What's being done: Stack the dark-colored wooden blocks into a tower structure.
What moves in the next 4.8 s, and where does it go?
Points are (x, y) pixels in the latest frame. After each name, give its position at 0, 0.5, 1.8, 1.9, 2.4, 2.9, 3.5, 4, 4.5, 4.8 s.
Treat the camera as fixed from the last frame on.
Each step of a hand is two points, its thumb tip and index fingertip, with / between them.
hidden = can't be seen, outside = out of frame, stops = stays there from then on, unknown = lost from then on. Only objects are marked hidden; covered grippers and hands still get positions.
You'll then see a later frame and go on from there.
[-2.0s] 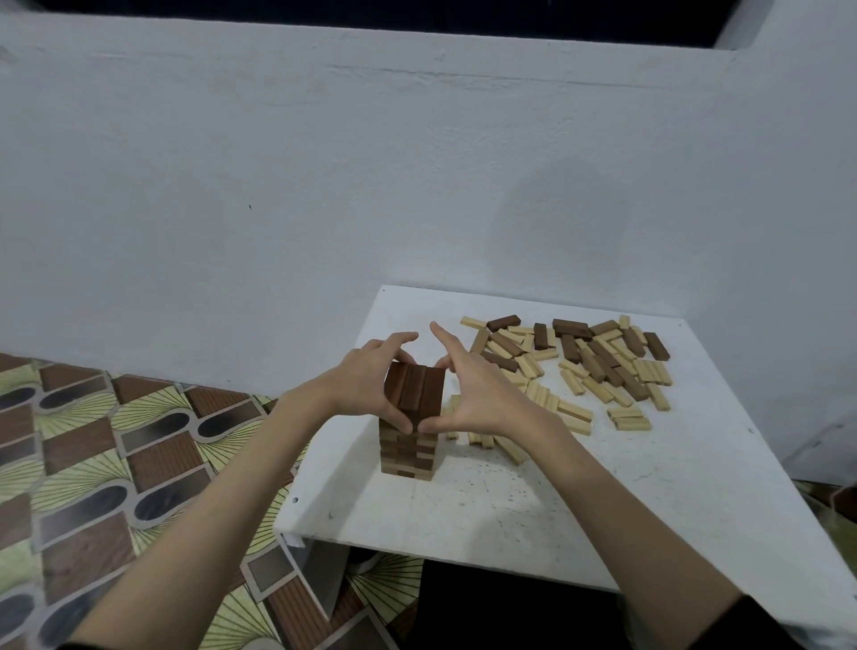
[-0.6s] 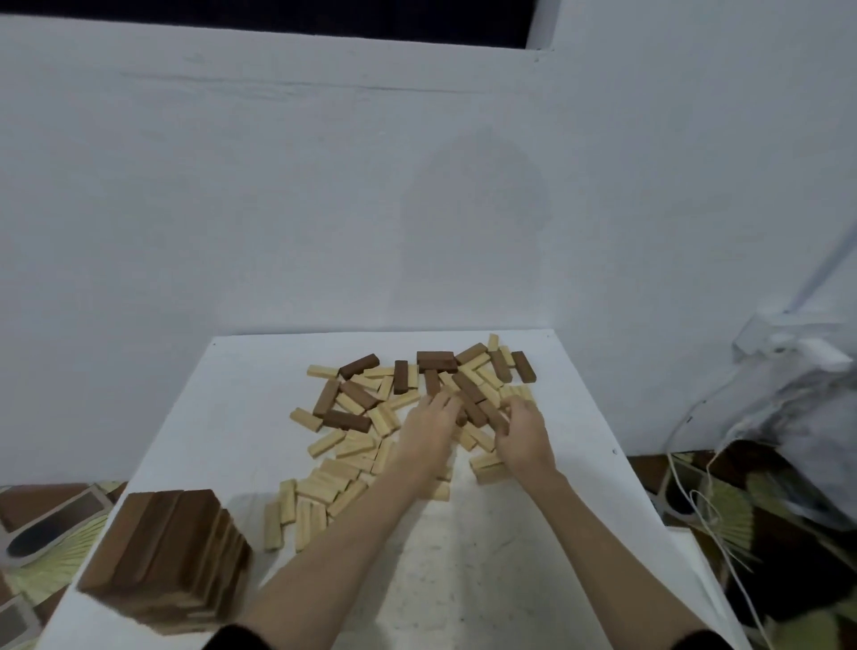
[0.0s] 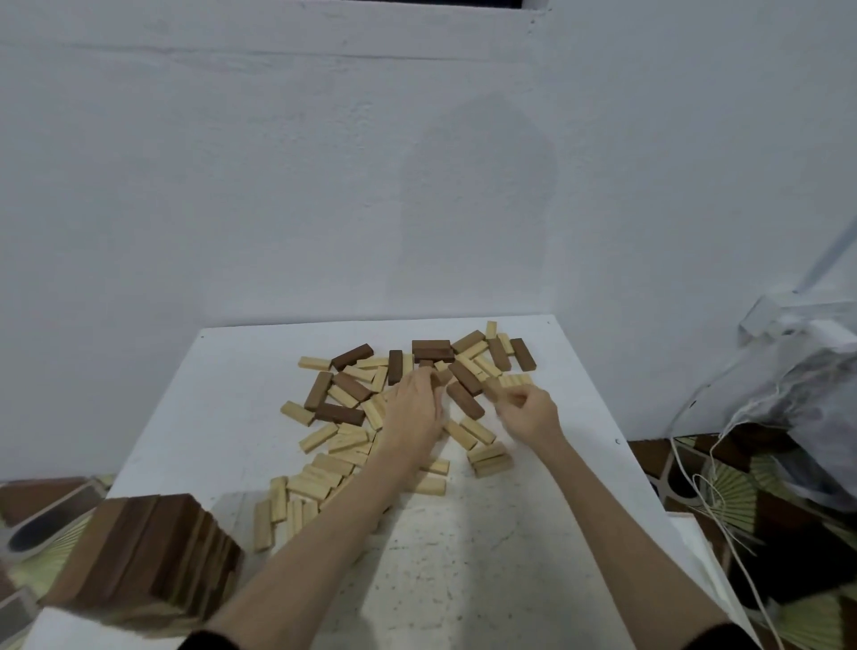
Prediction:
medium brown wooden block: (494, 390) (401, 422) (414, 578) (414, 579) (418, 575) (433, 562) stops
reddish brown wooden block: hidden (390, 434) (411, 563) (413, 567) (415, 568) (428, 552) (429, 544) stops
medium brown wooden block: (465, 378) (466, 378) (447, 493) (447, 493) (436, 513) (430, 513) stops
left hand: (440, 387)/(437, 378) (411, 426)/(401, 403) (412, 595)/(393, 497) (413, 595)/(395, 502) (415, 594)/(393, 504) (426, 585)/(392, 508) (415, 572)/(389, 511) (413, 573)/(389, 512) (415, 565)/(389, 512) (414, 565)/(387, 512)
right hand: (500, 404)/(505, 395) (459, 407)/(467, 406) (464, 519)/(441, 497) (456, 521)/(445, 492) (474, 541)/(458, 493) (464, 556)/(462, 501) (467, 546)/(465, 505) (460, 546)/(463, 514) stops

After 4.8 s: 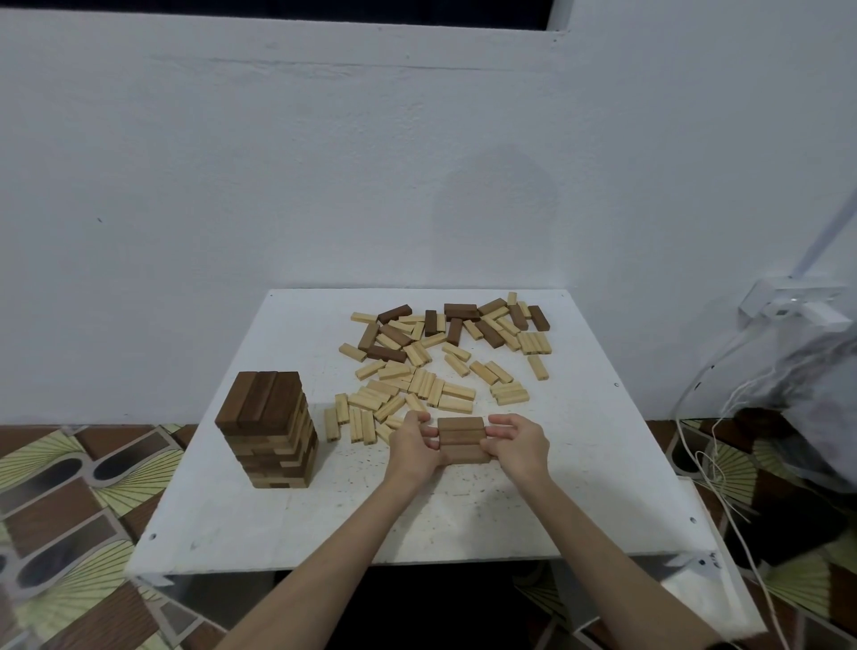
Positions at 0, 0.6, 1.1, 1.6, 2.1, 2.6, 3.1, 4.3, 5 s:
medium brown wooden block: (463, 454) (463, 454) (409, 374) (262, 397) (250, 402) stops
reddish brown wooden block: (462, 437) (462, 437) (408, 355) (265, 374) (257, 382) stops
medium brown wooden block: (461, 423) (460, 423) (408, 341) (268, 358) (262, 365) stops
left hand: (449, 454)/(428, 419) (449, 456)/(427, 420) (392, 378)/(369, 329) (239, 406)/(217, 346) (225, 413)/(212, 354) (223, 415)/(212, 357) (229, 426)/(238, 318) (255, 443)/(273, 334) (246, 439)/(262, 330)
right hand: (484, 445)/(489, 422) (483, 445)/(489, 423) (430, 366)/(444, 341) (293, 384)/(311, 355) (280, 391)/(301, 363) (276, 394)/(298, 366) (308, 365)/(288, 315) (266, 445)/(261, 329) (268, 442)/(268, 322)

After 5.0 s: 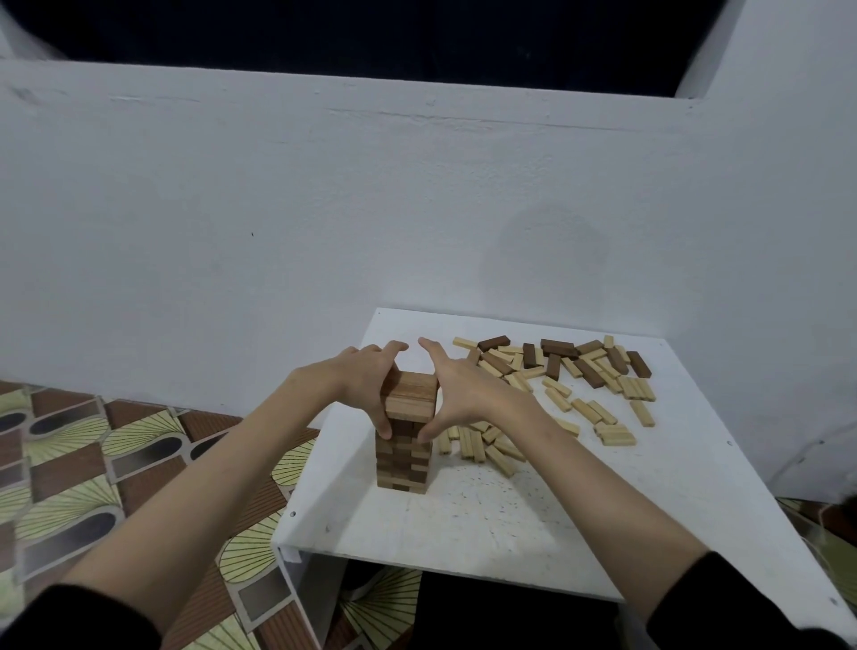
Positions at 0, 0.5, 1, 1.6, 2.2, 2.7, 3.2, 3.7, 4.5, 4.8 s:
reddish brown wooden block: (497, 362) (497, 362) (497, 362) (497, 362) (497, 362) (497, 362) (497, 362) (496, 358) (546, 354) (579, 378)
medium brown wooden block: (473, 358) (473, 358) (473, 358) (473, 358) (473, 358) (473, 358) (473, 358) (474, 355) (490, 363) (489, 360)
left hand: (393, 438)/(406, 343) (349, 328)/(367, 333) (361, 368)/(389, 367) (358, 373)/(388, 373) (358, 356)/(374, 353) (514, 389)/(525, 382) (481, 367)/(484, 363) (472, 359)/(460, 352) (475, 375)/(476, 365) (476, 376)/(483, 366)
right hand: (417, 443)/(419, 336) (445, 346)/(466, 333) (430, 381)/(432, 369) (422, 382)/(438, 367) (457, 376)/(451, 363) (576, 415)/(565, 410) (529, 377)/(519, 375) (501, 356)/(500, 352) (545, 347)/(543, 353) (580, 383)/(572, 373)

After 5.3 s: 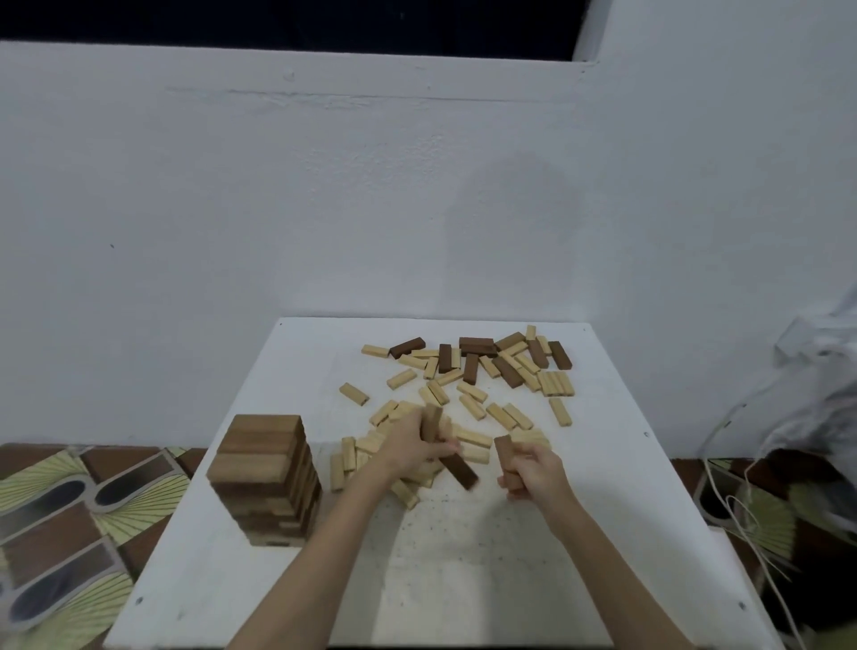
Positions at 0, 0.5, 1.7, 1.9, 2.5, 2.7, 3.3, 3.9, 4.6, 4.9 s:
dark brown wooden block: (458, 469) (466, 536) (469, 526) (467, 526) (466, 523) (467, 523) (469, 522) (469, 508) (347, 423) (249, 429)
reddish brown wooden block: (509, 461) (481, 524) (487, 526) (487, 526) (485, 524) (485, 524) (486, 524) (488, 510) (372, 427) (273, 433)
medium brown wooden block: (431, 423) (452, 480) (509, 526) (508, 527) (505, 522) (504, 522) (503, 520) (506, 508) (399, 425) (299, 431)
left hand: (457, 446)/(441, 429) (469, 508)/(457, 483) (489, 567)/(468, 484) (487, 566)/(466, 484) (486, 562)/(468, 481) (493, 567)/(470, 475) (494, 563)/(473, 472) (499, 548)/(474, 456) (368, 467)/(371, 356) (268, 470)/(276, 369)
right hand: (508, 459)/(507, 451) (481, 523)/(491, 507) (494, 501)/(502, 501) (494, 499)/(500, 501) (498, 497)/(499, 498) (506, 491)/(507, 476) (495, 567)/(476, 458) (491, 552)/(478, 439) (366, 472)/(382, 329) (266, 477)/(289, 338)

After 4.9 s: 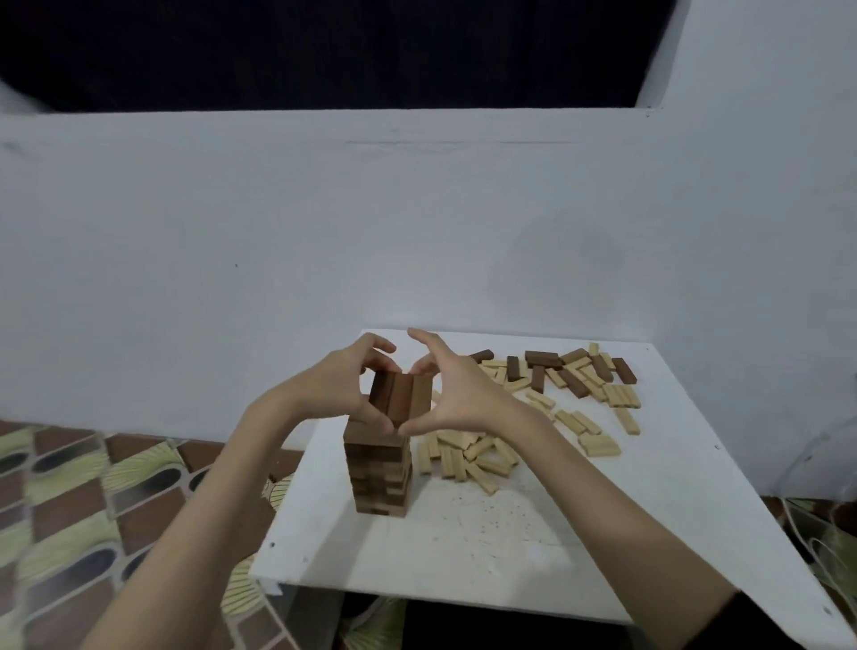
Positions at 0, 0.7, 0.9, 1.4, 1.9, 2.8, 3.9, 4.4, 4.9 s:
dark brown wooden block: (380, 395) (360, 410) stops
reddish brown wooden block: (400, 398) (378, 412) stops
medium brown wooden block: (420, 398) (396, 410) stops
left hand: (396, 427)/(398, 352) (367, 438)/(371, 372) (370, 443)/(371, 371) (364, 450)/(366, 369) (366, 445)/(368, 368) (319, 367)/(349, 367) (327, 394)/(378, 398) (320, 402)/(364, 403) (324, 409)/(352, 410)
right hand: (396, 430)/(409, 327) (370, 441)/(383, 347) (368, 442)/(384, 347) (376, 452)/(391, 351) (368, 447)/(387, 350) (412, 386)/(427, 373) (379, 411)/(403, 388) (392, 408)/(400, 396) (393, 411)/(392, 401)

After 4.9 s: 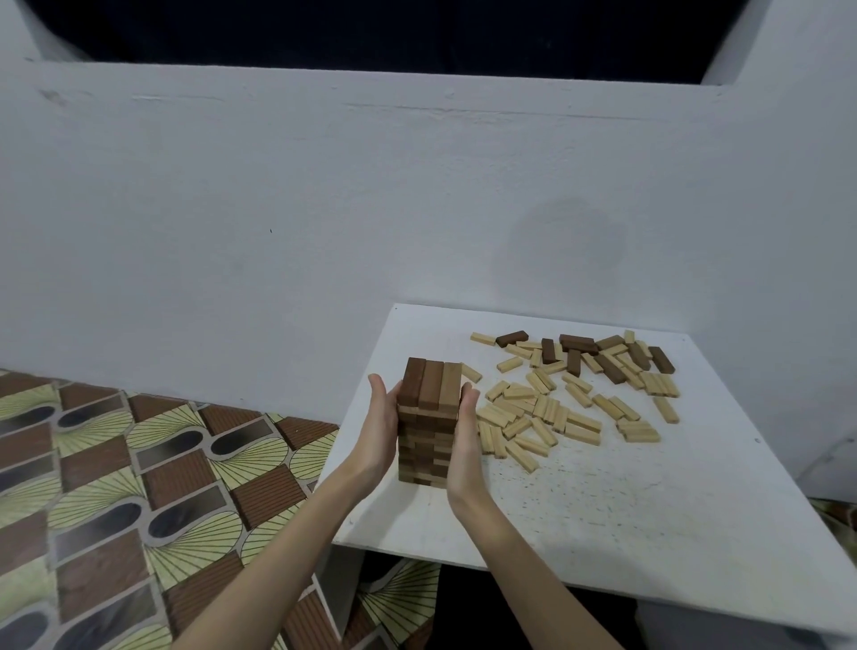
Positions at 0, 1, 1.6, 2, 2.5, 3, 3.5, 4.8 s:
dark brown wooden block: (512, 338) (512, 338) (512, 338) (512, 338) (512, 338) (523, 331) (509, 331) (529, 346)
dark brown wooden block: (548, 351) (548, 351) (548, 351) (548, 351) (548, 351) (548, 351) (548, 351) (574, 366)
left hand: (387, 375)/(407, 379) (426, 420)/(432, 336) (427, 419)/(433, 332) (505, 348)/(493, 315) (573, 387)/(569, 384) (523, 327)/(517, 316) (505, 345)/(501, 324) (526, 349)/(513, 334)
right hand: (464, 381)/(447, 373) (433, 422)/(440, 322) (426, 421)/(436, 321) (517, 390)/(519, 328) (607, 402)/(601, 394) (585, 348)/(587, 345) (576, 348)/(587, 338) (569, 367)/(592, 366)

